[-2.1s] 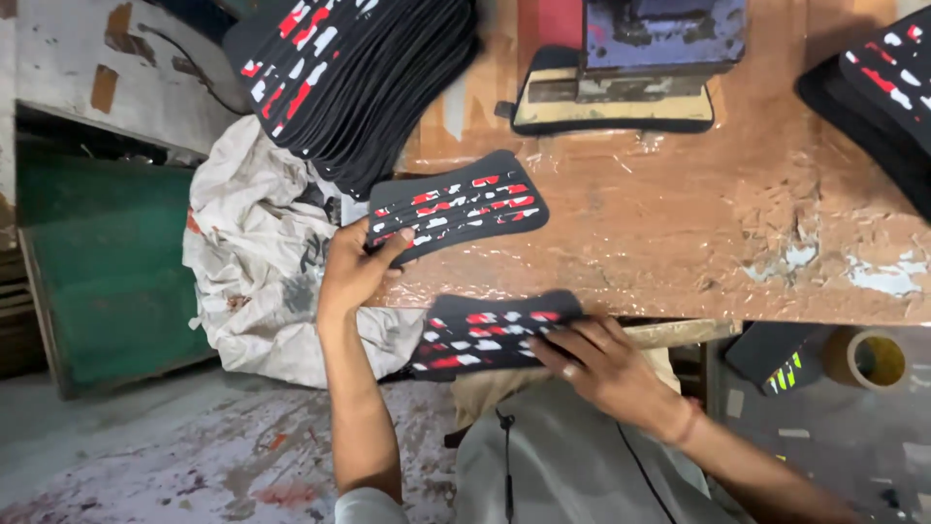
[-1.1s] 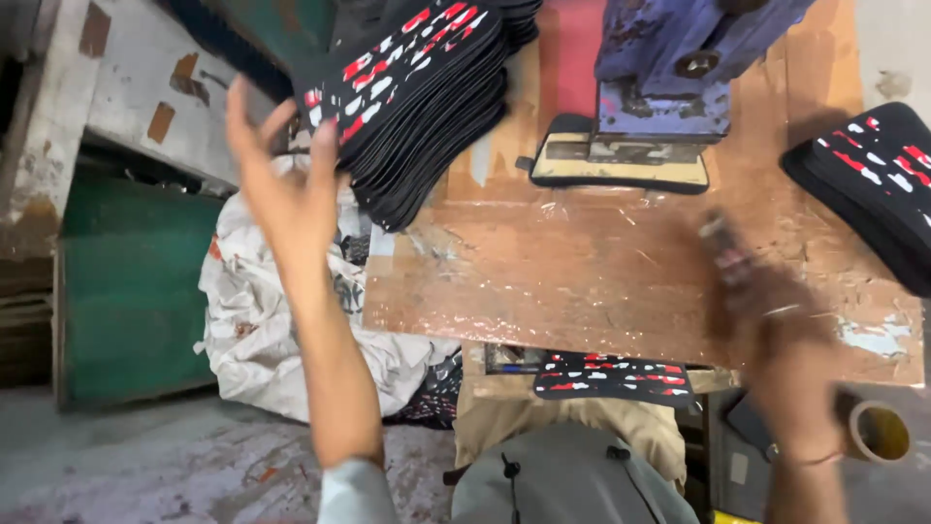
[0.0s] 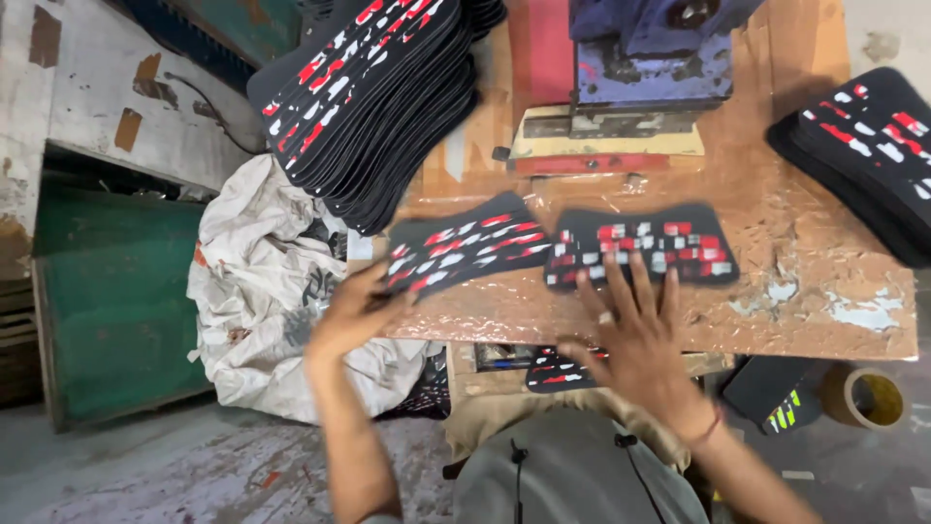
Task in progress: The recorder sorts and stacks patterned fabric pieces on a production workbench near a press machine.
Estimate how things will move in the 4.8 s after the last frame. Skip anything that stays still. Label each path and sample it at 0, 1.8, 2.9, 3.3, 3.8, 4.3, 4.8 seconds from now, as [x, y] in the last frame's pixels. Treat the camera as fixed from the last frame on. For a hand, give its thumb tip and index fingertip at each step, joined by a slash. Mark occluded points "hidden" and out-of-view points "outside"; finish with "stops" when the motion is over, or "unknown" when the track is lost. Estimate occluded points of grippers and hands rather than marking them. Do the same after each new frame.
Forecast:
black fabric piece with red and white print: [467, 246] [344, 74] [344, 74] [344, 74] [344, 74] [344, 74] hidden
black fabric piece with red and white print: [640, 247] [573, 173] [595, 176] [469, 256] [471, 240] [437, 216] [327, 72]
black fabric piece with red and white print: [876, 138] [876, 138] [629, 257] [603, 165] stops
black fabric piece with red and white print: hidden hidden [819, 160] [819, 160] [819, 160] [819, 160] [902, 116]
left hand: [418, 285]/[416, 248] [319, 189]/[281, 167] [513, 186]/[509, 156] [416, 285]/[415, 280] [418, 277]/[422, 273] [370, 234]/[363, 220] [352, 204]/[323, 183]

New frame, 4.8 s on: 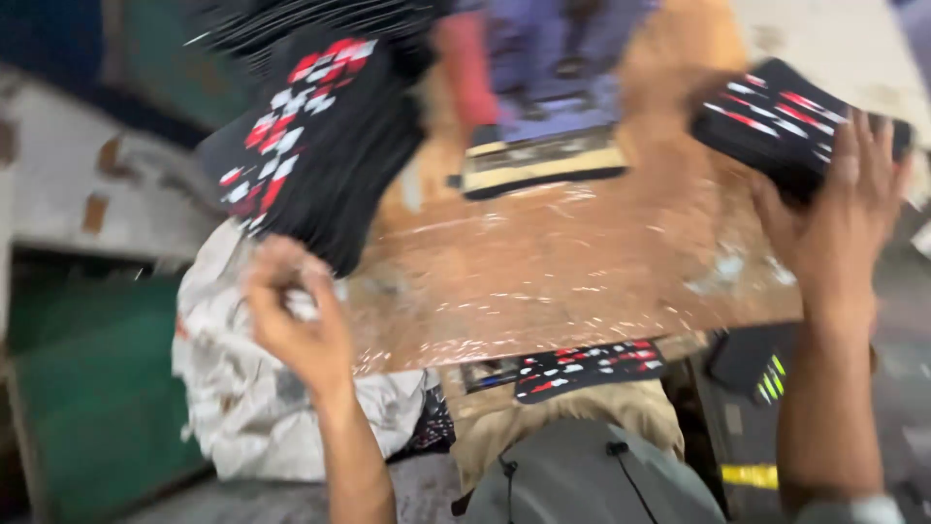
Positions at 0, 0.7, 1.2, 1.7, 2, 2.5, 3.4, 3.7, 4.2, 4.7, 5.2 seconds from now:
black fabric piece with red and white print: [545, 180] [545, 180] [559, 180] [438, 283] [435, 289] [433, 284] [550, 386] [579, 390] stops
black fabric piece with red and white print: [793, 116] [673, 238] [597, 268] [542, 195] [524, 198] [533, 189] [550, 188] [550, 188] [550, 188] [550, 188] [557, 176]
black fabric piece with red and white print: hidden [803, 137] [803, 137] [803, 137] [803, 137] [803, 137] [803, 137] [803, 137] [623, 260] [599, 252] [597, 251]
left hand: [318, 261]/[286, 247] [456, 231]/[428, 197] [488, 200]/[478, 171] [397, 313]/[400, 305] [395, 316]/[399, 306] [397, 312]/[401, 301] [497, 402]/[494, 387] [538, 389]/[532, 370] [494, 364]/[481, 334] [445, 238]/[412, 204] [491, 194]/[485, 170]
right hand: [742, 195]/[804, 144] [590, 291]/[595, 256] [565, 311]/[571, 270] [492, 246]/[498, 180] [495, 249]/[493, 187] [483, 246]/[493, 183] [570, 312]/[568, 274] [716, 226]/[753, 183] [604, 301]/[599, 273] [567, 291]/[568, 268] [559, 312]/[564, 272]

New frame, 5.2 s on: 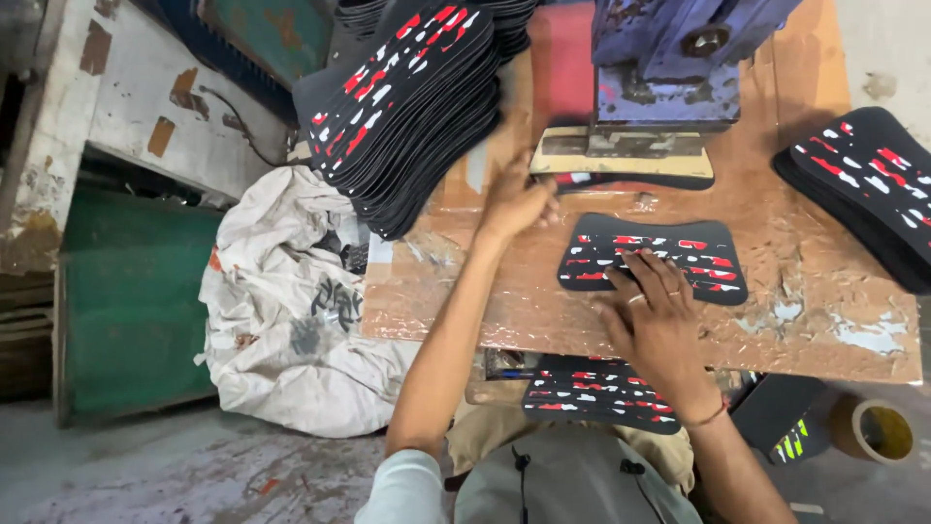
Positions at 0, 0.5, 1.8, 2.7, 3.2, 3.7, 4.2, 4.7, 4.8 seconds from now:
black fabric piece with red and white print: [626, 179] [500, 299] [566, 372] [595, 393] stops
black fabric piece with red and white print: [653, 258] [613, 198] [614, 187] [614, 187] [614, 187] [619, 181] [483, 272] [491, 268] [495, 260]
black fabric piece with red and white print: [868, 172] [868, 172] [868, 172] [672, 272] [645, 254] [639, 255] [621, 198] stops
left hand: [550, 187]/[549, 164] [439, 304]/[442, 301] [514, 380]/[512, 349] [491, 258]/[481, 235] [495, 243]/[478, 210] [545, 185]/[541, 154] [433, 294]/[433, 292] [439, 288]/[439, 290] [438, 286]/[435, 290]
right hand: [597, 313]/[611, 275] [545, 253]/[565, 189] [621, 312]/[628, 264] [675, 309]/[678, 285] [608, 290]/[624, 262] [596, 300]/[611, 263] [549, 260]/[569, 195] [552, 253]/[567, 199] [574, 276]/[585, 222]

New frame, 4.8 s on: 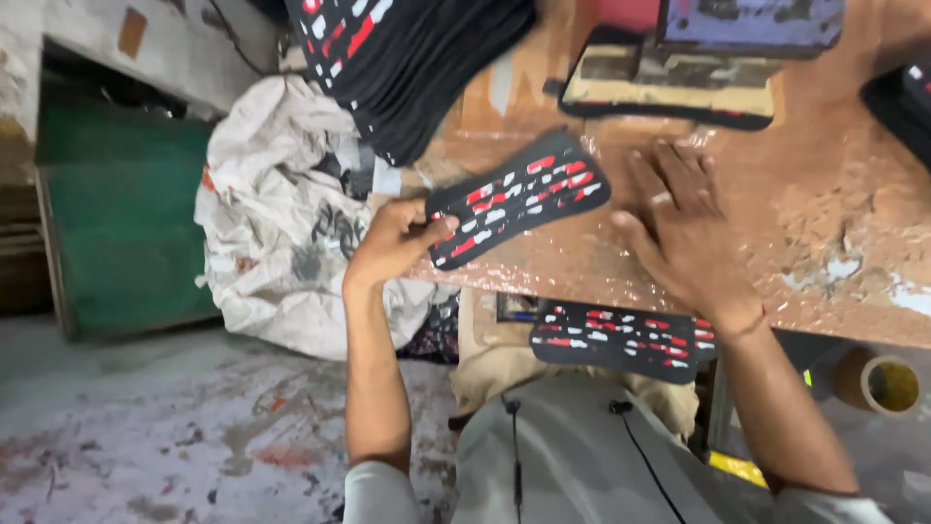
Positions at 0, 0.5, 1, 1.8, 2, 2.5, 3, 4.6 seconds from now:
black fabric piece with red and white print: [516, 199] [573, 355] [609, 356] stops
black fabric piece with red and white print: [663, 114] [663, 114] [663, 114] [663, 114] [669, 125] [480, 228] [493, 218] hidden
black fabric piece with red and white print: [916, 90] [916, 90] [848, 237] [704, 220] [694, 224] [677, 149] [662, 135] [632, 129]
black fabric piece with red and white print: hidden hidden outside outside outside outside outside [844, 195]
left hand: [454, 227]/[451, 231] [506, 331]/[507, 319] [566, 339]/[573, 302] [553, 159]/[530, 111] [582, 125]/[580, 85] [436, 259]/[437, 247] [451, 248]/[453, 238] unknown
right hand: [613, 223]/[631, 160] [672, 271]/[690, 227] [772, 267]/[801, 227] [639, 262]/[661, 221] [630, 263]/[656, 218] [583, 241]/[606, 166] [556, 197]/[592, 127] [846, 253]/[866, 246]

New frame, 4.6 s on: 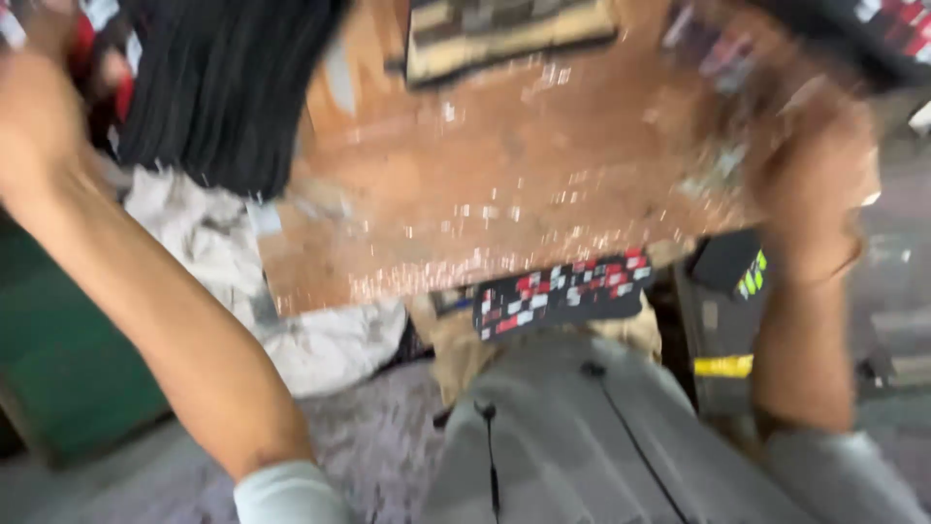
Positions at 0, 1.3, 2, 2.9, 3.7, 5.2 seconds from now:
black fabric piece with red and white print: [509, 61] [548, 65] [419, 208] [280, 97] outside outside
black fabric piece with red and white print: [735, 58] [608, 168] [520, 53] [510, 78] [510, 78] [434, 190]
black fabric piece with red and white print: [890, 26] [890, 26] [890, 26] [890, 26] [591, 163] [529, 52]
right hand: [753, 118]/[770, 104] [543, 238]/[552, 184] [444, 143]/[447, 61] [541, 228]/[541, 177] [584, 200]/[589, 160] [454, 154]/[458, 76]

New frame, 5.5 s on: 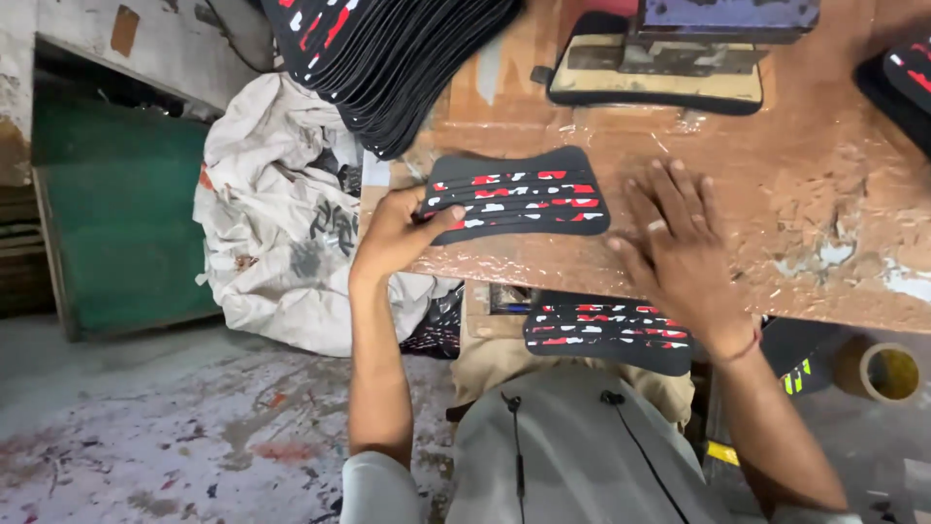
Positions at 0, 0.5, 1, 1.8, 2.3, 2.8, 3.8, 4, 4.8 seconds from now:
black fabric piece with red and white print: [516, 195] [481, 131] outside stops
black fabric piece with red and white print: [655, 99] [655, 99] [655, 99] [655, 99] [540, 162] [508, 206] [519, 198] [519, 201] [523, 189]
black fabric piece with red and white print: [911, 70] [911, 70] outside [765, 197] [758, 203] [662, 106] [654, 111] stops
black fabric piece with red and white print: hidden hidden hidden outside outside outside outside outside [729, 233]
left hand: [459, 213]/[463, 204] [408, 171]/[401, 149] [379, 117]/[341, 101] [572, 119]/[551, 66] [484, 191]/[482, 147] [458, 214]/[460, 211] [469, 216]/[472, 202] [470, 214]/[471, 194] [467, 205]/[452, 164]
right hand: [612, 237]/[631, 181] [623, 252]/[638, 202] outside [666, 244]/[700, 198] [626, 276]/[669, 210] [562, 173]/[589, 107] [621, 258]/[638, 211] [750, 225]/[803, 169] [707, 243]/[718, 238]

